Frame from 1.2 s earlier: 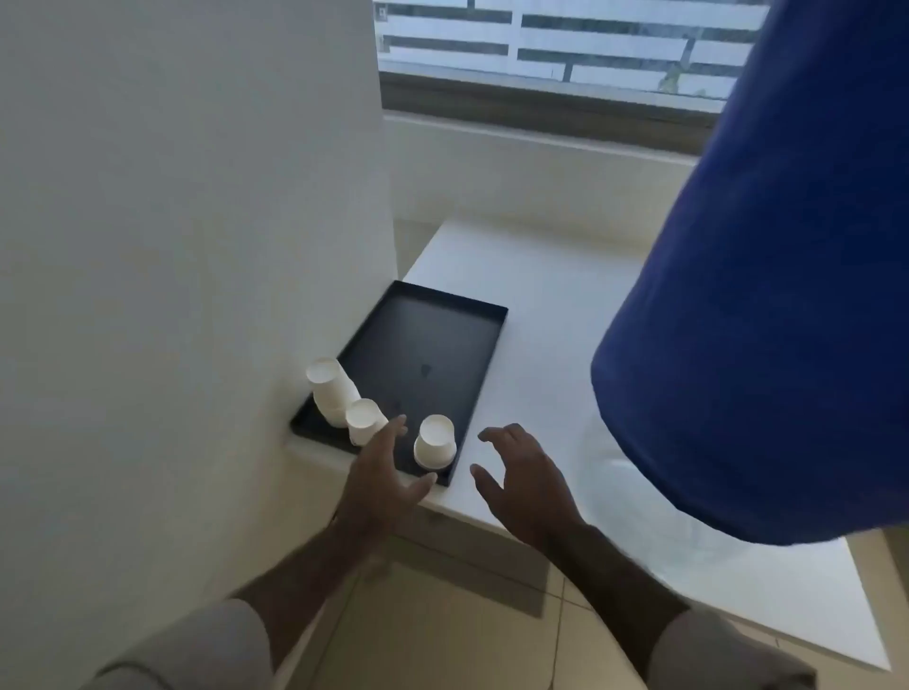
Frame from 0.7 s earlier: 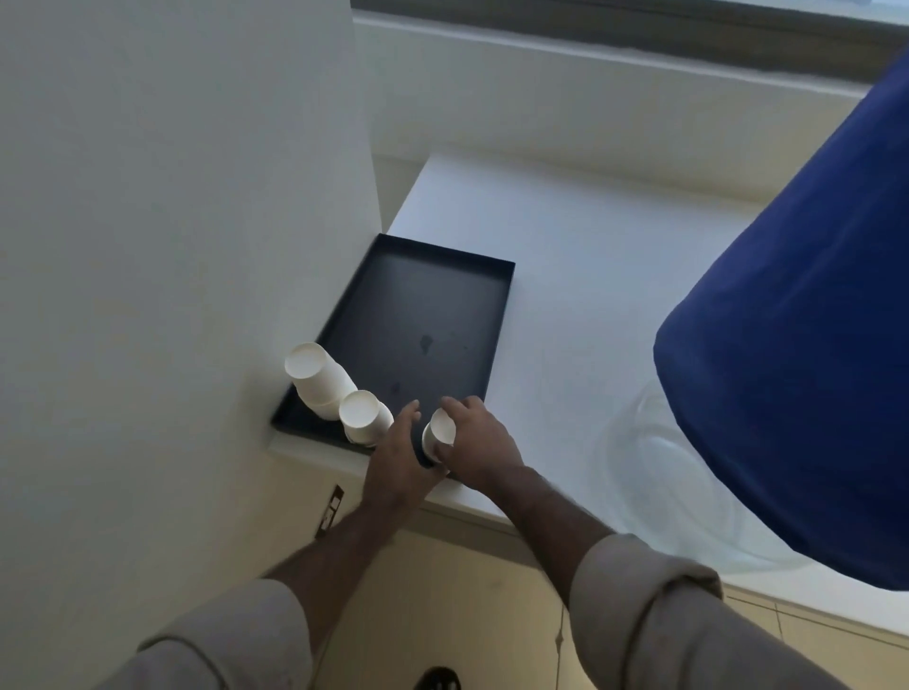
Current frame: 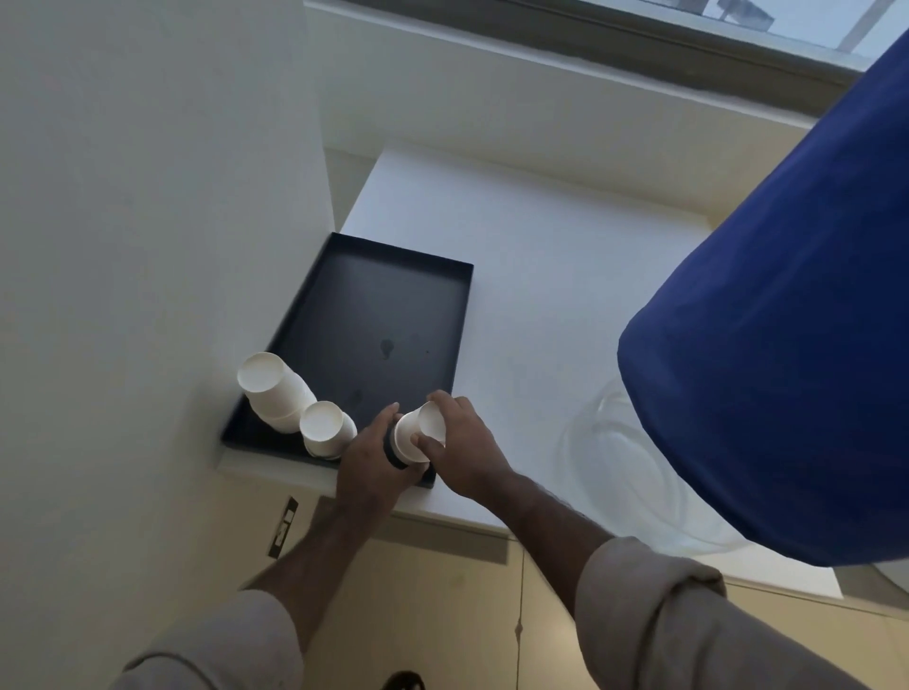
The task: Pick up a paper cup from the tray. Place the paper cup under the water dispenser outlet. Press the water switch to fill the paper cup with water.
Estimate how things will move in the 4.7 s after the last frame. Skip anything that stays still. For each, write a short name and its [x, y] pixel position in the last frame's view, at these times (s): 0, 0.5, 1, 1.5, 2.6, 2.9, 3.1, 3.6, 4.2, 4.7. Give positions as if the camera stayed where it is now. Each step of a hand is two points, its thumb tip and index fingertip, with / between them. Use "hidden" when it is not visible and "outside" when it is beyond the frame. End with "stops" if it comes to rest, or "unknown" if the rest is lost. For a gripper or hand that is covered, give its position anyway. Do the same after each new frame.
white paper cup: [420, 430] [429, 401] [511, 414] [612, 547] [610, 594] [623, 586] stops
white dispenser tap lever: hidden hidden hidden [754, 659] [679, 599] [680, 591] [680, 590] [672, 587] [669, 583] [666, 580]
left hand: [428, 465]/[394, 408] [414, 470]/[397, 419] [441, 489]/[374, 415] [682, 609]/[611, 498] [642, 623]/[605, 577] [647, 617]/[624, 571] [649, 616]/[623, 569] stops
right hand: [416, 435]/[427, 402] [435, 393]/[451, 365] [537, 416]/[491, 429] [621, 524]/[571, 551] [671, 617]/[666, 610] [688, 591]/[664, 585] [687, 586]/[671, 591] stops

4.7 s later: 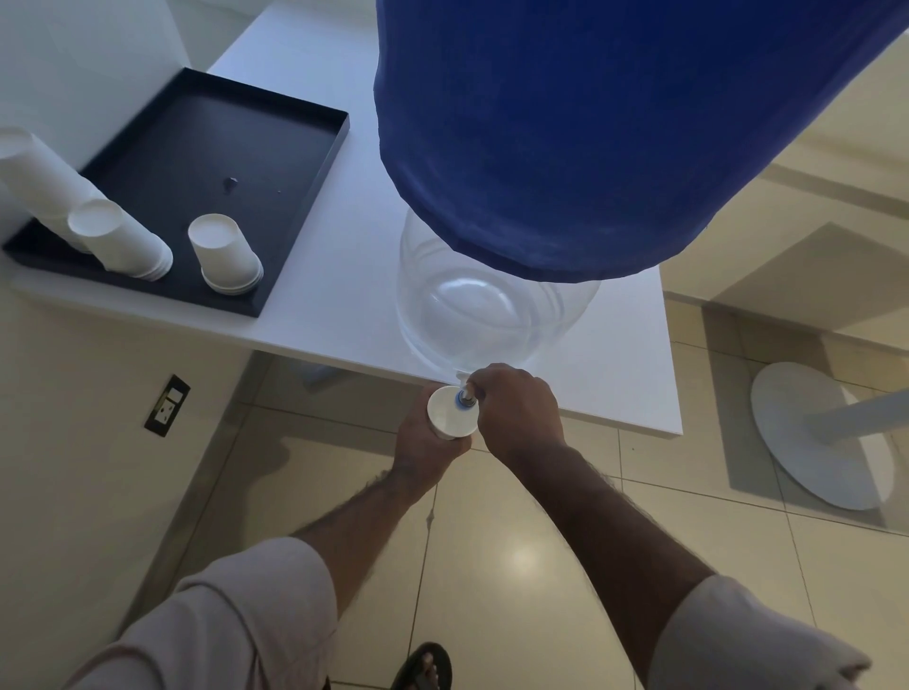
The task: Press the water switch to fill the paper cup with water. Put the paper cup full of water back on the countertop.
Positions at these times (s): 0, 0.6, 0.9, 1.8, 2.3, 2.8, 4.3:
white paper cup: [453, 413] [453, 413] [453, 412] [453, 410] [455, 412] [453, 424] [623, 376]
white dispenser tap lever: [467, 381] [467, 381] [466, 381] [469, 391] [468, 402] stops
left hand: [475, 441]/[453, 396] [475, 439]/[458, 394] [475, 440]/[454, 395] [486, 435]/[465, 393] [477, 444]/[461, 395] [474, 455]/[455, 403] [626, 411]/[612, 353]
right hand: [490, 392]/[473, 397] [486, 393]/[472, 400] [487, 393]/[473, 404] [482, 419]/[467, 407] [495, 416]/[492, 398] [476, 436]/[479, 412] [654, 395]/[657, 367]

